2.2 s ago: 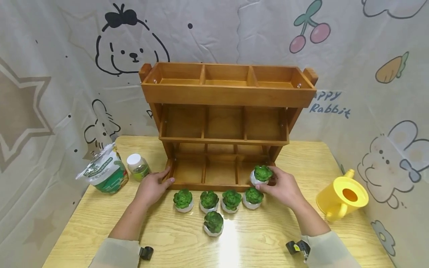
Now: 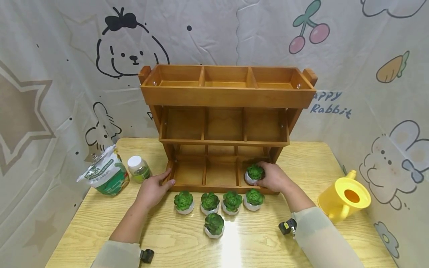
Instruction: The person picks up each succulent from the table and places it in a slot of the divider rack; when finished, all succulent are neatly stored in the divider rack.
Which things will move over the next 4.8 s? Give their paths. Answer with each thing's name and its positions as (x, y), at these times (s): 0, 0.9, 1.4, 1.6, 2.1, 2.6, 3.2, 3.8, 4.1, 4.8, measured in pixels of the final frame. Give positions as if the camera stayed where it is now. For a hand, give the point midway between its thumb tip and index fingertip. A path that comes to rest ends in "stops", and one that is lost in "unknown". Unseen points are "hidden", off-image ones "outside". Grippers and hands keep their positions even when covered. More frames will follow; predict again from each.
right hand: (253, 174) (257, 171) (262, 174) (263, 176) (265, 182) (261, 191) (255, 197) (251, 199) (249, 200) (248, 201)

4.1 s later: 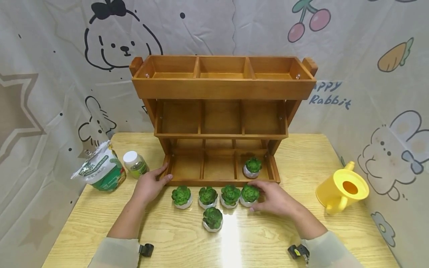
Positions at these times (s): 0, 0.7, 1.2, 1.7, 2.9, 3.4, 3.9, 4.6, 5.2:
green succulent in white pot: (249, 195) (250, 196) (250, 195) (251, 193) (245, 182) (240, 177) (234, 173) (227, 168) (223, 166)
right hand: (247, 194) (246, 195) (247, 194) (248, 192) (243, 181) (238, 178) (232, 172) (225, 167) (221, 165)

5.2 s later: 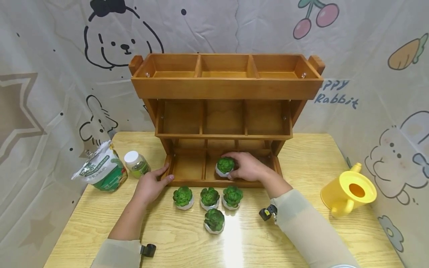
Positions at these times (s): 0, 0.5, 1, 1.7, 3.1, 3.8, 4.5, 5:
right hand: (223, 166) (221, 167) (218, 168) (220, 166) (233, 170) (238, 181) (236, 194) (232, 195)

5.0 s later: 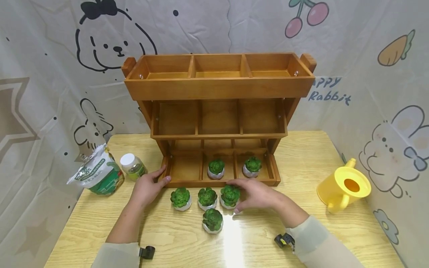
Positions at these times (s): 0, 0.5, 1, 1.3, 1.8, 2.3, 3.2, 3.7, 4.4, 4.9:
green succulent in white pot: (229, 197) (230, 197) (230, 197) (230, 196) (227, 192) (224, 189) (216, 179) (210, 175) (198, 172) (193, 169)
right hand: (230, 194) (227, 197) (228, 199) (228, 197) (226, 193) (222, 189) (215, 180) (209, 176) (197, 172) (192, 170)

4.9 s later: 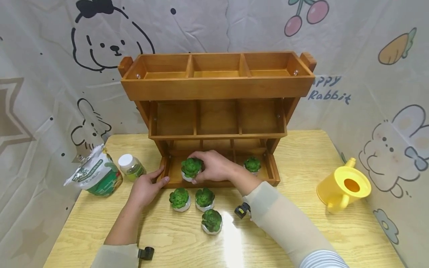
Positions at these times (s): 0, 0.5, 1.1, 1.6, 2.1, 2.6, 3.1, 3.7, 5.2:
green succulent in white pot: (192, 170) (187, 169) (184, 169) stops
right hand: (190, 170) (186, 169) (183, 170) (182, 170) (183, 170) (183, 168) (184, 166) (187, 166) (194, 171)

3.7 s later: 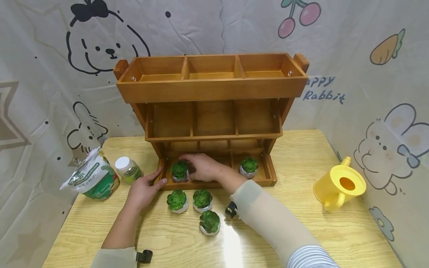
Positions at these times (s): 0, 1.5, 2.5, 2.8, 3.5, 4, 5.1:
right hand: (184, 167) (191, 172) (197, 181) (201, 184) (206, 191) (205, 195) (200, 195)

